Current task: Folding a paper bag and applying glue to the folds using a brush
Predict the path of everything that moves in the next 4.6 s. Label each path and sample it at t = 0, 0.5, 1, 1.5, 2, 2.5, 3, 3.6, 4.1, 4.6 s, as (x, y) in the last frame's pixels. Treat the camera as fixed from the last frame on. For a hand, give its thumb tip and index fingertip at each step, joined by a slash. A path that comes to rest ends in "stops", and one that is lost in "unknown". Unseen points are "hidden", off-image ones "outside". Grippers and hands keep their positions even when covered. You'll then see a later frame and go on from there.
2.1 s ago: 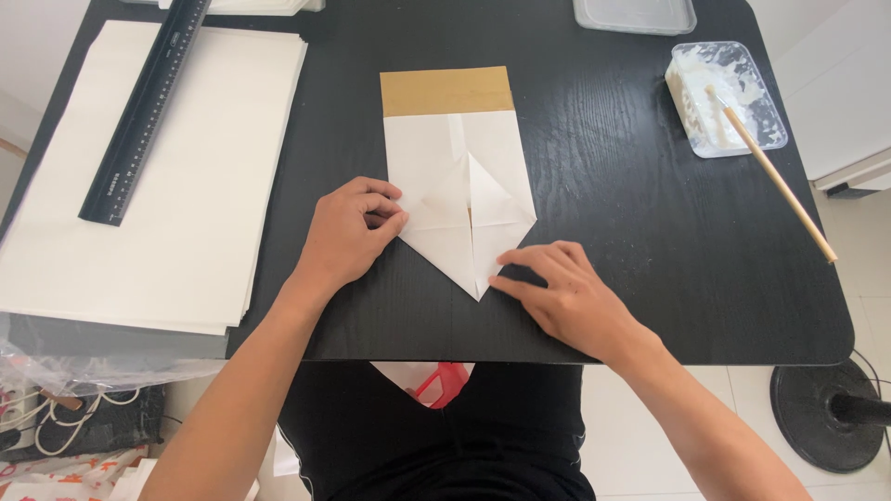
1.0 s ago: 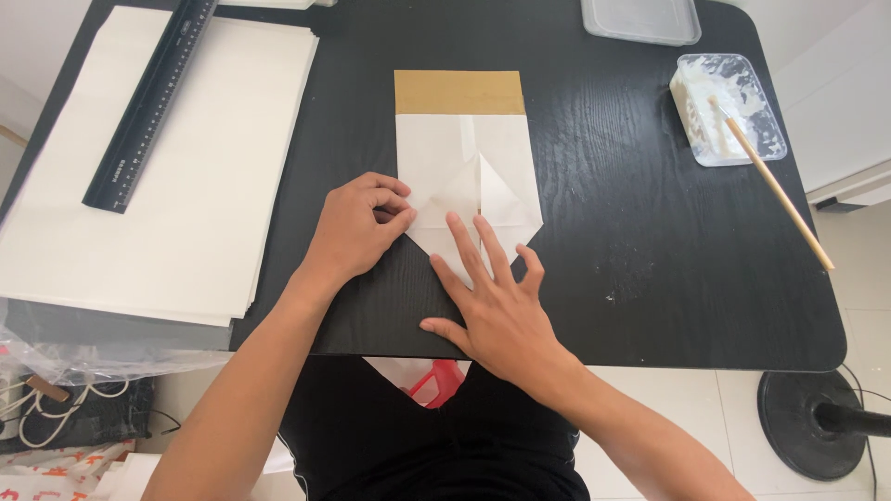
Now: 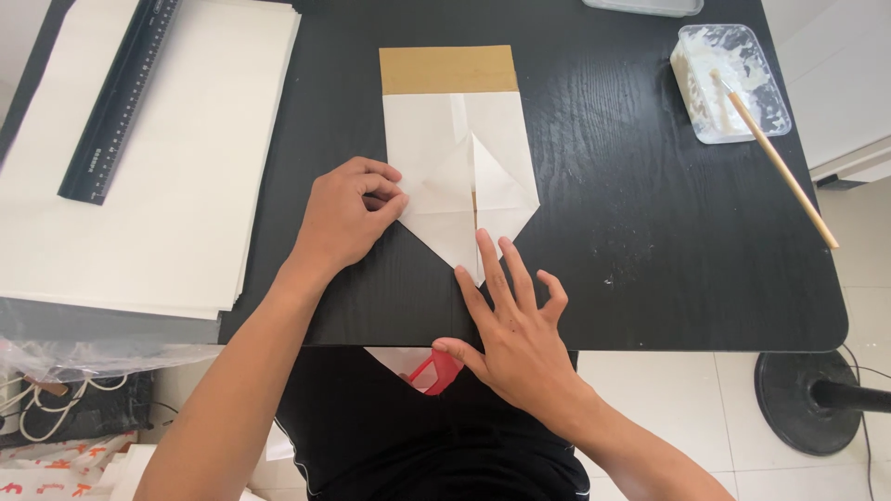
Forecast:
right hand: (432, 339)/(460, 272) (442, 357)/(472, 291) (453, 346)/(474, 295) (491, 282)/(537, 215) (474, 322)/(502, 260) (467, 330)/(486, 295) (468, 327)/(480, 297) (525, 263)/(518, 244) (442, 160)/(435, 146) (429, 195)/(435, 183)

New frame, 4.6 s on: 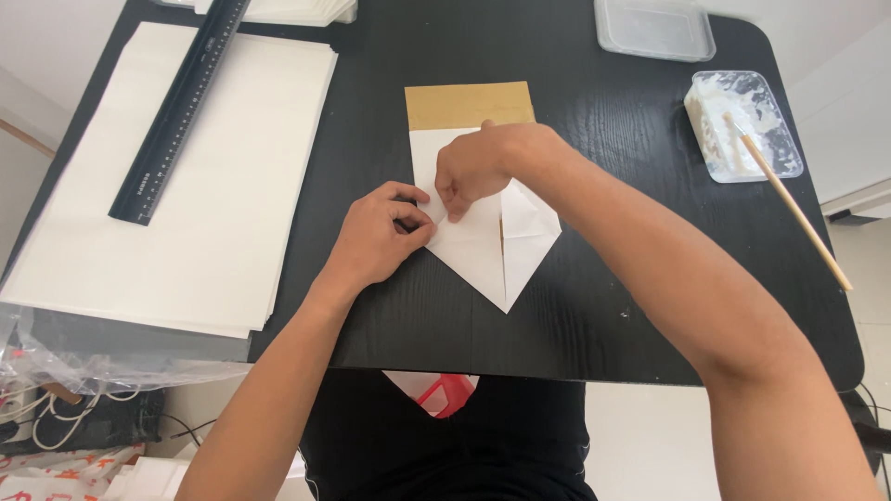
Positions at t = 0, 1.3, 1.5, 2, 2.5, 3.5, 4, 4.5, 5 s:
left hand: (432, 228)/(432, 228) (443, 230)/(442, 239) (443, 230)/(441, 242) (445, 227)/(440, 230) (444, 228)/(439, 228) (544, 192)/(544, 187) (528, 203)/(530, 179) (517, 178)/(501, 151) (522, 165)/(496, 135)
right hand: (453, 223)/(458, 212) (489, 163)/(499, 158) (501, 122)/(501, 143) (546, 218)/(541, 217) (542, 207)/(537, 205) (559, 219)/(556, 214) (553, 223)/(550, 216) stops

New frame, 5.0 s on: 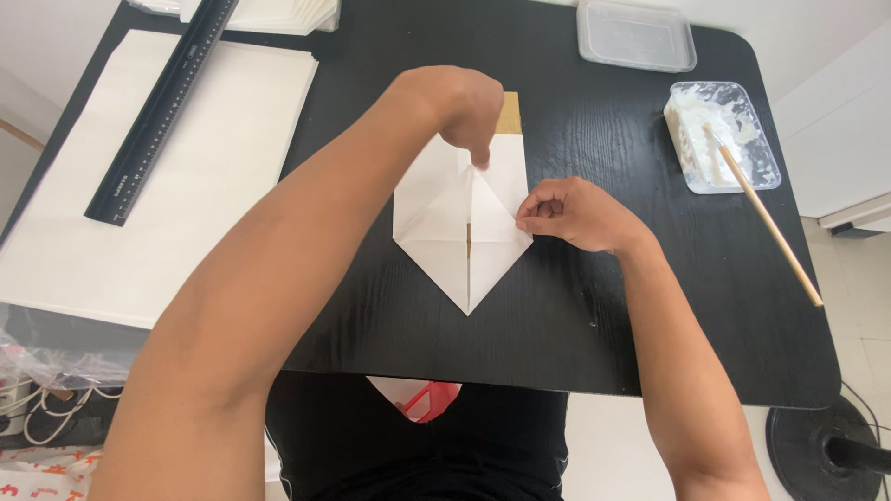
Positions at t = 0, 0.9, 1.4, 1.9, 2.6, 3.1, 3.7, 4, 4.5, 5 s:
left hand: (486, 171)/(462, 142) (462, 162)/(471, 168) (472, 170)/(474, 175) (473, 169)/(476, 169) (475, 170)/(476, 170) (468, 166)/(473, 165) (409, 221)/(419, 210) (407, 221)/(416, 212) (414, 211)/(427, 206) (409, 214)/(427, 205)
right hand: (519, 225)/(521, 227) (467, 190)/(471, 134) (477, 180)/(479, 131) (477, 178)/(476, 133) (477, 176)/(474, 132) (488, 164)/(489, 142) (519, 224)/(517, 226) (517, 223)/(518, 220) (516, 218)/(510, 214) (512, 218)/(507, 216)

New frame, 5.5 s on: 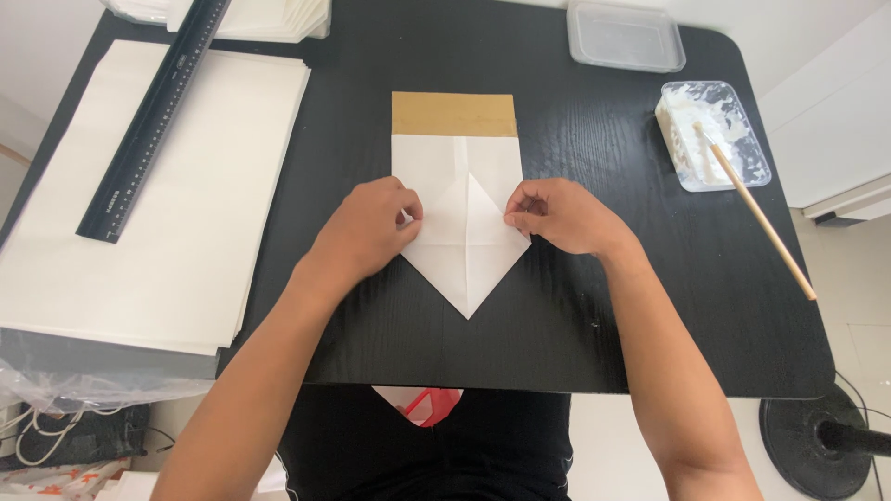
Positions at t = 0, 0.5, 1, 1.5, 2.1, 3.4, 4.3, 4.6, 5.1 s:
left hand: (416, 223)/(415, 225) (431, 303)/(434, 300) (434, 310)/(451, 319) (428, 306)/(460, 314) (428, 315)/(464, 318) (415, 227)/(420, 222) (413, 222)/(424, 215) stops
right hand: (516, 221)/(510, 222) (513, 221)/(508, 221) (515, 222)/(510, 221) (514, 223)/(509, 222) (511, 223)/(508, 221) (526, 231)/(515, 221) (535, 261)/(519, 248) (533, 296)/(509, 276) (503, 322)/(476, 316)

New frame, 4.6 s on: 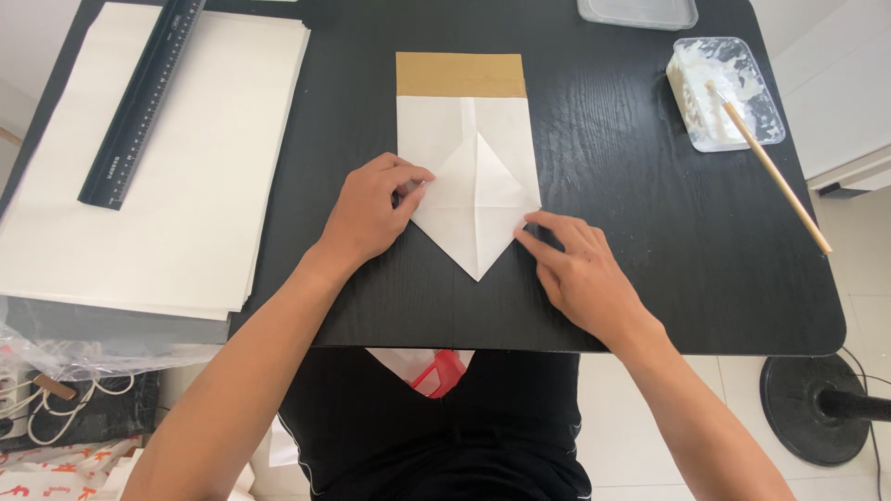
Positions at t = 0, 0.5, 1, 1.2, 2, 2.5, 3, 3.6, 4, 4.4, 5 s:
left hand: (419, 187)/(429, 178) (418, 187)/(428, 179) (416, 188)/(426, 179) (416, 186)/(426, 178) (417, 189)/(426, 178) (421, 181)/(429, 175) (515, 145)/(506, 147) (503, 175)/(498, 158) (492, 156)/(477, 130) (489, 142)/(480, 129) (413, 189)/(419, 188)
right hand: (545, 259)/(519, 240) (515, 285)/(487, 281) (506, 288)/(482, 285) (505, 287)/(483, 288) (524, 239)/(503, 230) (525, 189)/(520, 184) (525, 190)/(521, 185) (525, 192)/(520, 189) (522, 186)/(518, 192) (522, 185)/(518, 193) (524, 148)/(519, 142)

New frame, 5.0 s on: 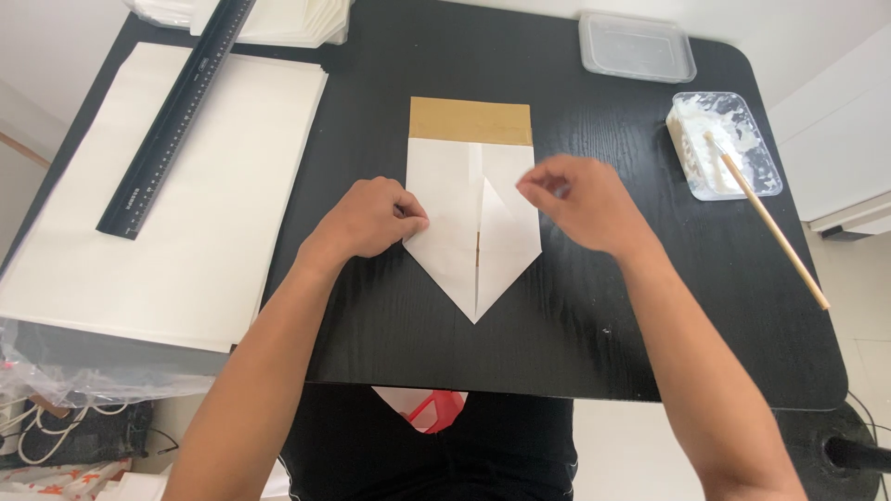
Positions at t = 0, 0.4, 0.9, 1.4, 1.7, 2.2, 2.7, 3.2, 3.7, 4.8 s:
left hand: (419, 227)/(425, 225) (419, 228)/(422, 222) (421, 228)/(425, 226) (419, 231)/(425, 227) (420, 232)/(426, 228) (429, 223)/(427, 221) (434, 219)/(431, 218) (437, 218)/(435, 218) (438, 220)/(445, 214) (486, 223)/(496, 195)
right hand: (527, 192)/(523, 186) (436, 213)/(438, 210) (433, 224)/(438, 218) (459, 194)/(462, 192) (466, 187)/(471, 181) (520, 198)/(512, 196) (518, 222)/(514, 218) stops

